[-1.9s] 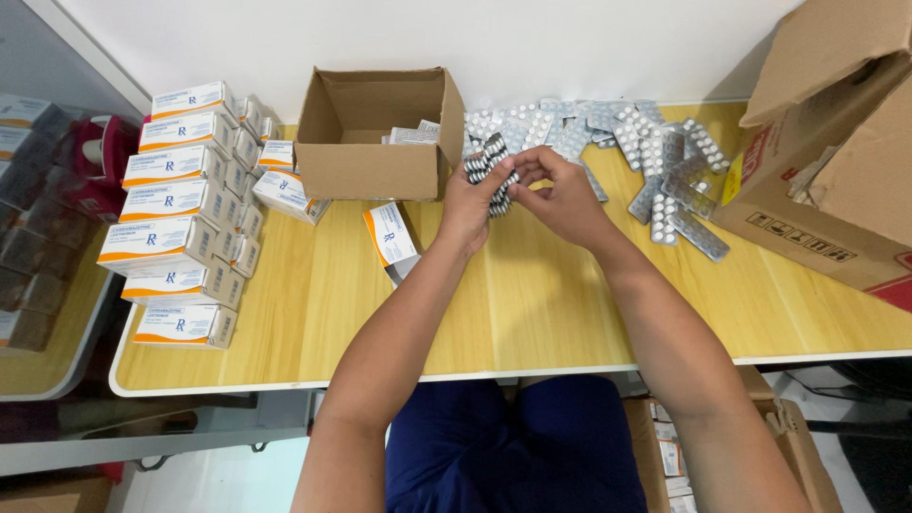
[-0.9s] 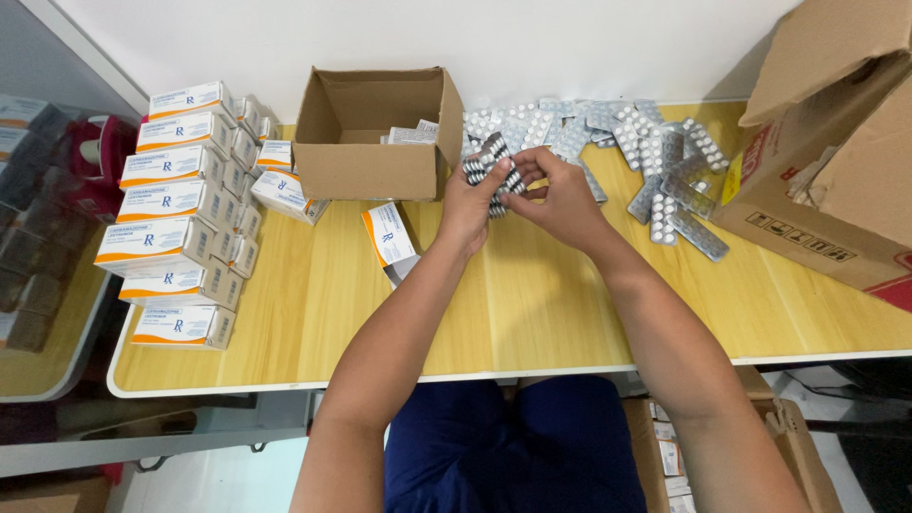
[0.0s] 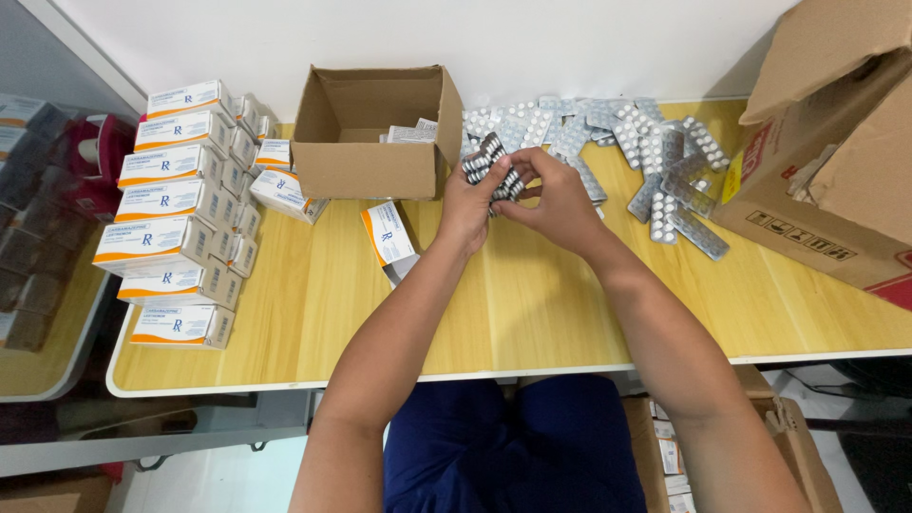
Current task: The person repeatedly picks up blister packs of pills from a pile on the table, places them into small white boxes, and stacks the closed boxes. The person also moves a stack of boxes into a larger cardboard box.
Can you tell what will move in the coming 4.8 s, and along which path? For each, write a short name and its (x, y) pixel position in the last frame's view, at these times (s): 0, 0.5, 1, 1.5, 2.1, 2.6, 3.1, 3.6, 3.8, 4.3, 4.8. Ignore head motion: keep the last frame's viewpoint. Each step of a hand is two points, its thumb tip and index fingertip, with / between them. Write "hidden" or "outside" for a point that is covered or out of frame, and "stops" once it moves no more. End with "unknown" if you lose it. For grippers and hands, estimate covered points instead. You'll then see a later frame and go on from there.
stack of silver blister packs: (492, 170) (492, 169) (506, 192) (506, 191) (535, 148) (518, 164) (601, 147) (682, 144) (606, 139) (513, 170) (520, 165)
white and orange medicine box: (388, 234) (388, 234) (388, 234) (388, 234) (388, 234) (432, 264) (525, 149) (577, 168) (500, 125) (445, 139) (444, 143)
left hand: (502, 159)/(495, 157) (499, 158)/(493, 155) (525, 180)/(526, 179) (525, 180)/(526, 184) (475, 212)/(461, 172) (444, 249)/(439, 233) (542, 154)/(533, 140) (583, 176)/(579, 148) (502, 117)/(496, 94) (471, 147)/(447, 110) (486, 153)/(444, 111)
right hand: (499, 204)/(508, 163) (495, 214)/(506, 160) (501, 238)/(503, 149) (498, 234)/(504, 142) (526, 164)/(545, 148) (512, 180)/(524, 162) (630, 172)/(585, 132) (729, 169)/(643, 143) (641, 154)/(592, 114) (529, 174)/(513, 169) (528, 168)/(510, 166)

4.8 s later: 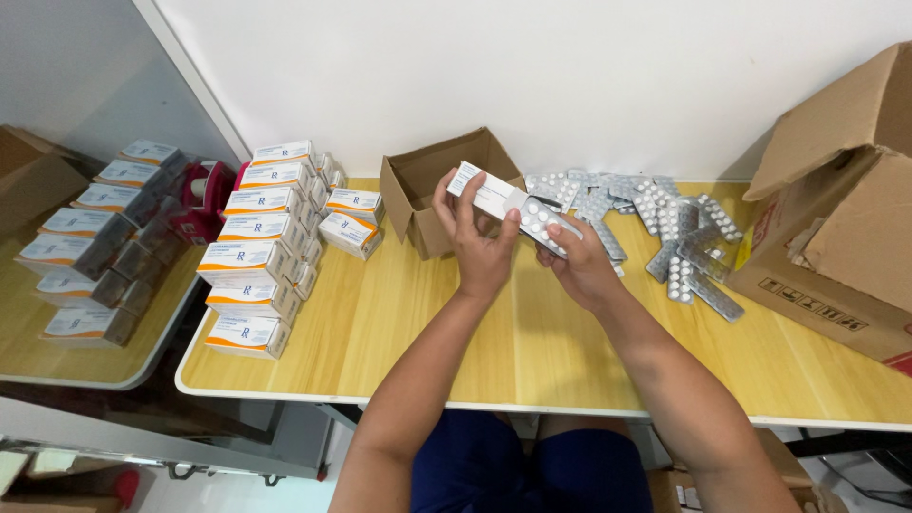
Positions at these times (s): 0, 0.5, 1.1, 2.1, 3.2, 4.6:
white and orange medicine box: (486, 192) (536, 218) (549, 219) (544, 231) (538, 217) (334, 244)
left hand: (517, 210)/(486, 176) (562, 235)/(525, 195) (540, 219)/(533, 204) (561, 247)/(541, 208) (551, 232)/(530, 192) (375, 256)/(364, 223)
right hand: (552, 226)/(537, 224) (586, 209)/(572, 198) (563, 214)/(555, 201) (548, 230)/(547, 208) (527, 248)/(534, 215) (568, 224)/(572, 207)

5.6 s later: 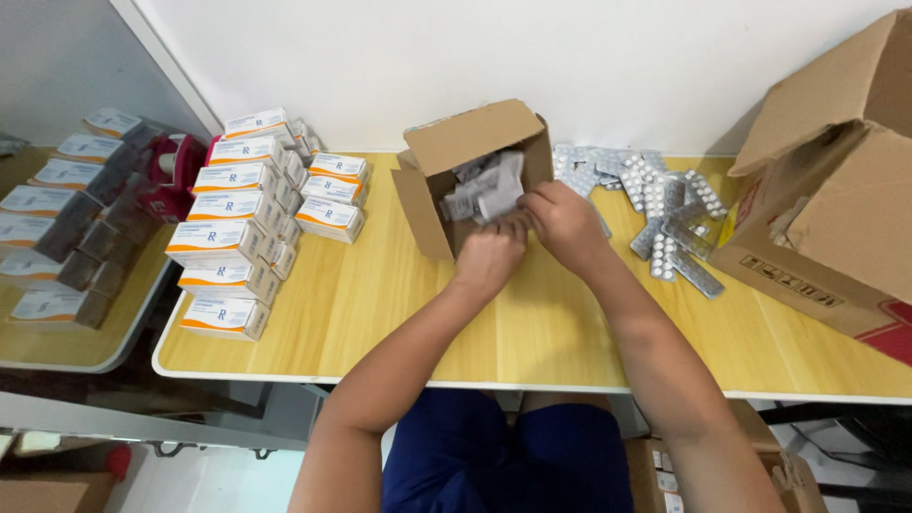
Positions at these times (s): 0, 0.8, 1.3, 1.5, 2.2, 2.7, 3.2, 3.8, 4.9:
small open cardboard box: (473, 178) (452, 169) (458, 126) stops
white and orange medicine box: hidden hidden hidden hidden hidden outside outside (856, 266) (529, 128)
white and orange medicine box: hidden hidden hidden hidden hidden hidden outside outside (561, 103)
left hand: (508, 239)/(510, 225) (477, 202)/(492, 167) (885, 440)/outside outside outside outside outside (857, 300)/(876, 242) (539, 136)/(534, 114)
right hand: (528, 213)/(523, 202) (590, 211)/(590, 195) outside outside outside outside outside outside (553, 159)/(547, 138)

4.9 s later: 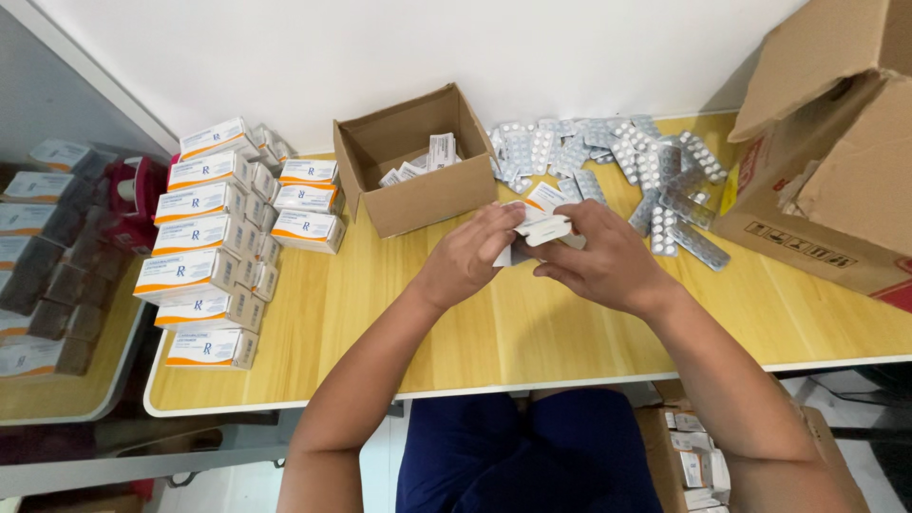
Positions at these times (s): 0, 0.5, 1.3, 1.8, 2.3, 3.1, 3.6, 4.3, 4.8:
folded paper leaflet: (745, 508) (745, 508) (522, 225) (509, 233) (487, 292) (460, 338) (463, 336) (531, 216) (523, 225)
white and orange medicine box: (502, 242) (462, 214) (479, 222) (489, 218) (496, 219) (474, 211) (476, 209) (482, 223) (491, 233)
white and orange medicine box: (546, 217) (530, 200) (546, 199) stops
left hand: (516, 243)/(506, 231) (472, 233)/(448, 199) (484, 247)/(486, 211) (501, 245)/(490, 197) (505, 246)/(499, 202) (486, 227)/(469, 188) (488, 226)/(471, 187) (487, 244)/(488, 206) (498, 253)/(503, 211)
right hand: (543, 274)/(530, 253) (518, 257)/(529, 238) (542, 227)/(541, 225) (519, 237)/(515, 230) (515, 245)/(515, 227) (481, 349)/(472, 329) (483, 326)/(475, 321) (542, 217)/(541, 207) (547, 202)/(550, 198)

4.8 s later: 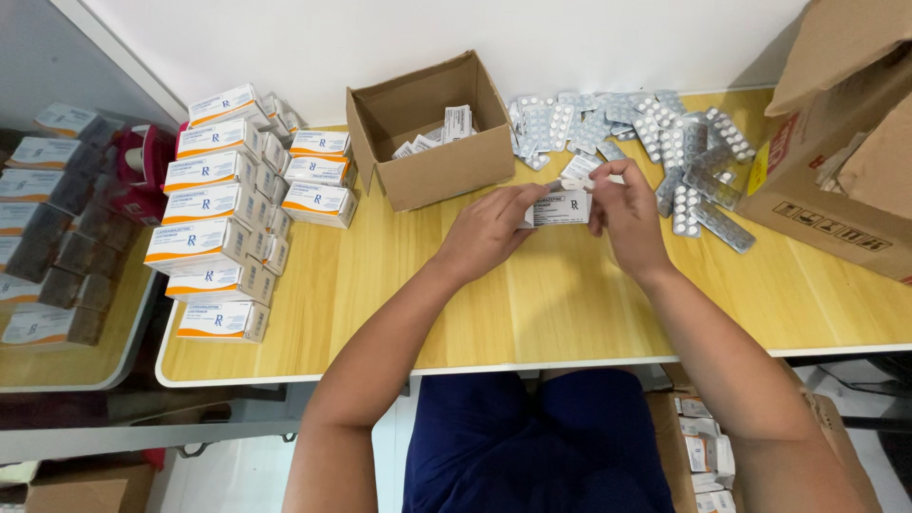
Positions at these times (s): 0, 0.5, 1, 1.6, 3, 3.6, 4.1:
white and orange medicine box: (527, 211) (539, 221) (537, 220) (504, 204) (415, 259) stops
white and orange medicine box: (584, 171) (584, 171) (584, 171) (595, 180) (425, 201) stops
silver blister pack: hidden hidden hidden hidden (571, 158) (532, 172) (519, 157)
pile of loose blister packs: (680, 150) (680, 150) (680, 150) (680, 150) (625, 132) (609, 128) (609, 128)
left hand: (532, 233)/(544, 189) (547, 242)/(560, 196) (541, 240)/(550, 192) (496, 230)/(510, 182) (608, 199)/(606, 176) (514, 144)/(540, 156) (533, 166)/(525, 153)
right hand: (590, 186)/(594, 182) (556, 212)/(586, 197) (558, 215)/(557, 203) (582, 205)/(600, 166) (575, 182)/(587, 154) (557, 176)/(551, 168) (599, 199)/(615, 183)

